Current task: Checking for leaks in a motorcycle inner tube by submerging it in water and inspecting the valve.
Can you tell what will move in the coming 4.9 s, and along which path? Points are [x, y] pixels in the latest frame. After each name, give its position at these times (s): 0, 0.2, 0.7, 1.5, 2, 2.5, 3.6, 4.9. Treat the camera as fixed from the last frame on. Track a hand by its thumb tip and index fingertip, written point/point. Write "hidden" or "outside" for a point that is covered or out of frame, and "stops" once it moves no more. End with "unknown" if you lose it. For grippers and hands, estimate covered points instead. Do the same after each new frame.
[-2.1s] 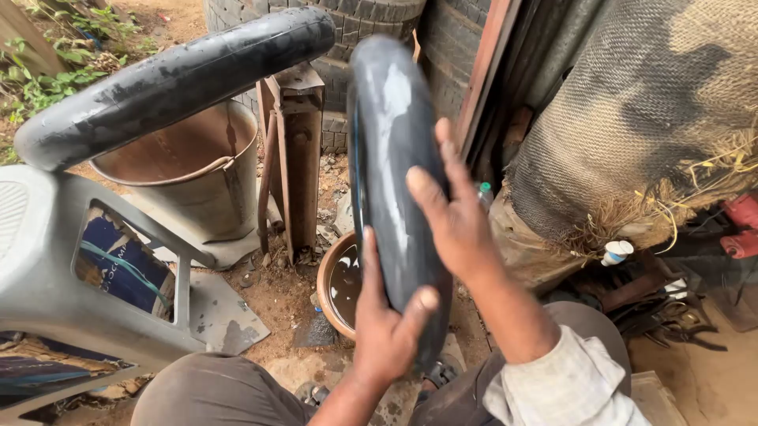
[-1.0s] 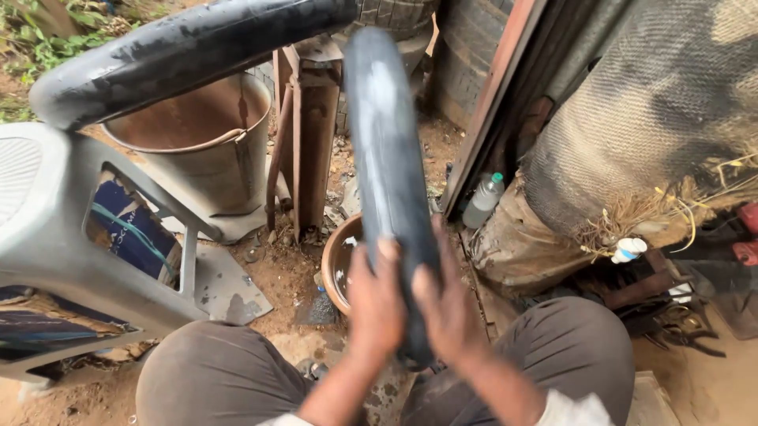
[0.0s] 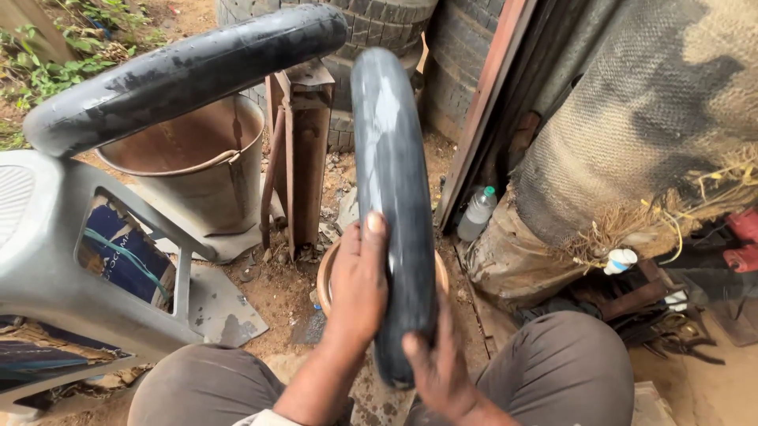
black inflated inner tube: [396, 201] [418, 199] [416, 195] [396, 197] [370, 190] [392, 181] [395, 190] [377, 187]
left hand: [374, 220]/[383, 224] [416, 307]/[391, 272] [392, 221]/[387, 218] [390, 232]/[382, 218] [362, 220]/[361, 227] [388, 257]/[368, 236] [391, 307]/[378, 278] [372, 276]/[351, 254]
right hand: [410, 338]/[431, 279] [446, 229]/[445, 193] [408, 348]/[430, 298] [413, 314]/[419, 277] [396, 341]/[406, 284] [408, 276]/[419, 237] [411, 283]/[403, 266] [397, 311]/[379, 284]

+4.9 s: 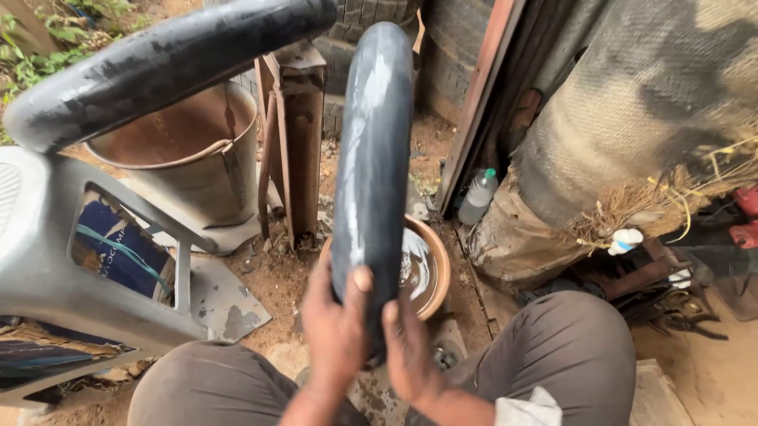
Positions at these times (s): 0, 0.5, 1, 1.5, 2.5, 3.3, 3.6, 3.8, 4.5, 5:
black inflated inner tube: [373, 178] [391, 137] [326, 148] [247, 153] [247, 153] [247, 153] [247, 153] [247, 153] [256, 146] [261, 141]
left hand: [367, 274]/[346, 250] [347, 196]/[292, 159] [310, 211]/[247, 155] [402, 273]/[403, 282] [378, 253]/[401, 249] [386, 281]/[390, 297] [373, 304]/[375, 314] [345, 298]/[346, 308] [282, 241]/[221, 236] [280, 234]/[221, 230]
right hand: [395, 307]/[376, 279] [328, 300]/[324, 297] [423, 276]/[420, 281] [439, 275]/[428, 282] [373, 268]/[382, 248] [432, 283]/[428, 285] [412, 274]/[408, 281] [366, 265]/[366, 264] [430, 259]/[413, 226] [288, 304]/[292, 255]

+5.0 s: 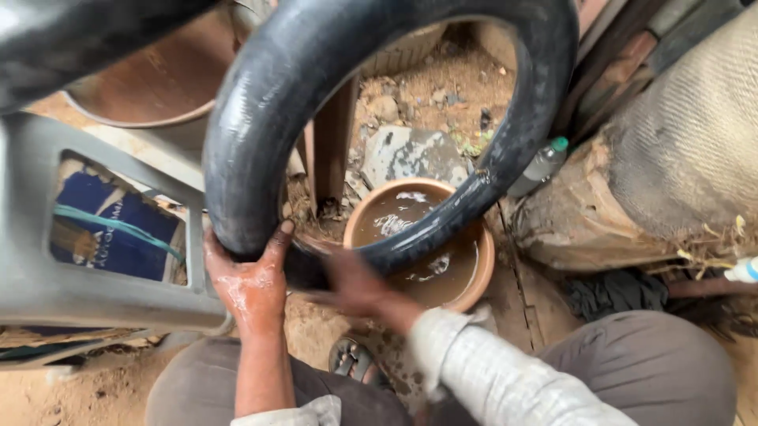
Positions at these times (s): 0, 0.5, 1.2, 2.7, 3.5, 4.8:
black inflated inner tube: [267, 101] [285, 97] [290, 101] [290, 111] [287, 107] [284, 112]
left hand: [291, 222]/[219, 213] [205, 223]/[227, 204] [265, 216]/[254, 212] [294, 218]/[225, 189] [289, 214]/[230, 187] [266, 209]/[197, 181]
right hand: [299, 298]/[304, 237] [254, 286]/[280, 232] [310, 209]/[320, 186] [313, 228]/[295, 237] [315, 252]/[294, 250] [358, 293]/[361, 243]

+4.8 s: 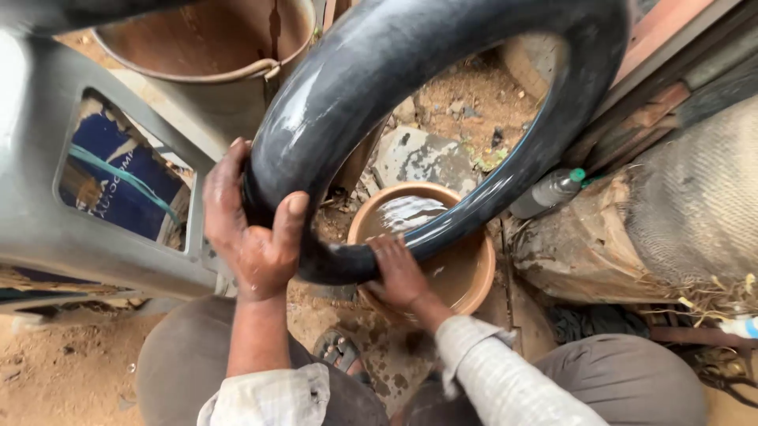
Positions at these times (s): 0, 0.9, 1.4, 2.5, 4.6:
left hand: [311, 192]/[242, 150] [313, 184]/[256, 167] [301, 179]/[249, 157] [258, 178]/[260, 156] [284, 190]/[258, 171]
right hand: [360, 288]/[370, 239] [440, 235]/[450, 220] [313, 196]/[310, 175] [425, 91]/[394, 63] [328, 174]/[351, 147]

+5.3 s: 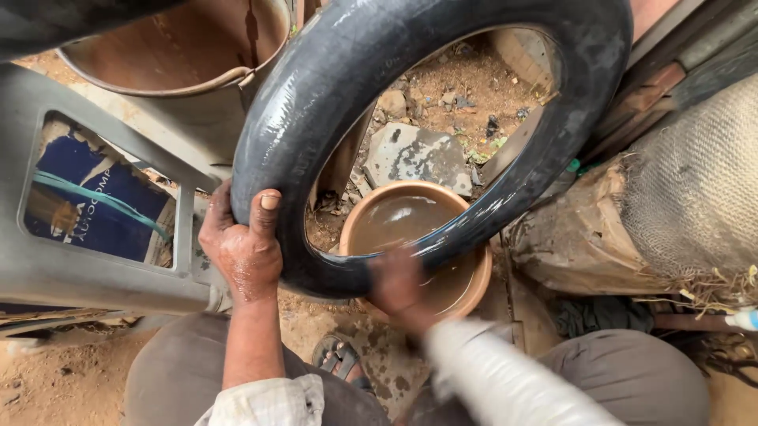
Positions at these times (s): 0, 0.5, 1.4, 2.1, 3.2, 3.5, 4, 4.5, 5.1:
black inflated inner tube: [308, 89] [324, 78] [304, 83] [303, 91] [305, 90] [316, 85] [318, 82] [313, 83] [291, 97]
left hand: [275, 193]/[246, 175] [274, 194]/[249, 177] [232, 185]/[228, 166] [240, 191]/[240, 171] [245, 181]/[238, 164] [251, 185]/[245, 172] [254, 185]/[233, 170] [257, 185]/[237, 172] [323, 204]/[230, 177]
right hand: [391, 260]/[392, 251] [519, 2]/outside [278, 222]/[284, 192] [415, 237]/[428, 223] [430, 244]/[436, 217] [326, 229]/[313, 218] [312, 226]/[307, 209] [459, 246]/[447, 213] [458, 256]/[455, 253]

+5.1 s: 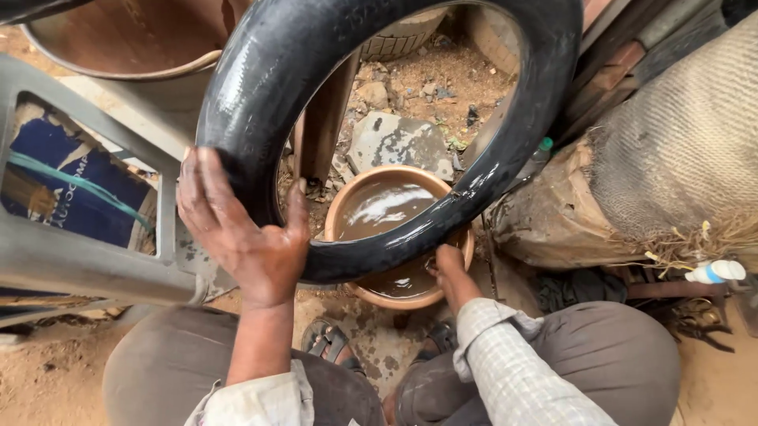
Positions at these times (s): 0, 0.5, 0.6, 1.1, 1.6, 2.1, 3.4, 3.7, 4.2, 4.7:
black inflated inner tube: [261, 83] [253, 93] [253, 93] [246, 95] [257, 89] [252, 82] [250, 101] [244, 97] [258, 116] [240, 116]
left hand: [296, 186]/[204, 158] [294, 216]/[213, 198] [295, 211]/[213, 191] [293, 194]/[179, 169] [378, 251]/[381, 236] [357, 260]/[375, 229] [352, 258]/[352, 229] [374, 257]/[388, 227] [364, 267]/[370, 236] [364, 262]/[383, 233]
right hand: [439, 247]/[436, 244] [408, 234]/[399, 243] [392, 229]/[384, 238] [436, 247]/[429, 247] [423, 224]/[415, 233] [444, 234]/[436, 237] [430, 251]/[422, 250] [416, 209]/[409, 215] [432, 251]/[427, 253] [434, 217]/[429, 220]

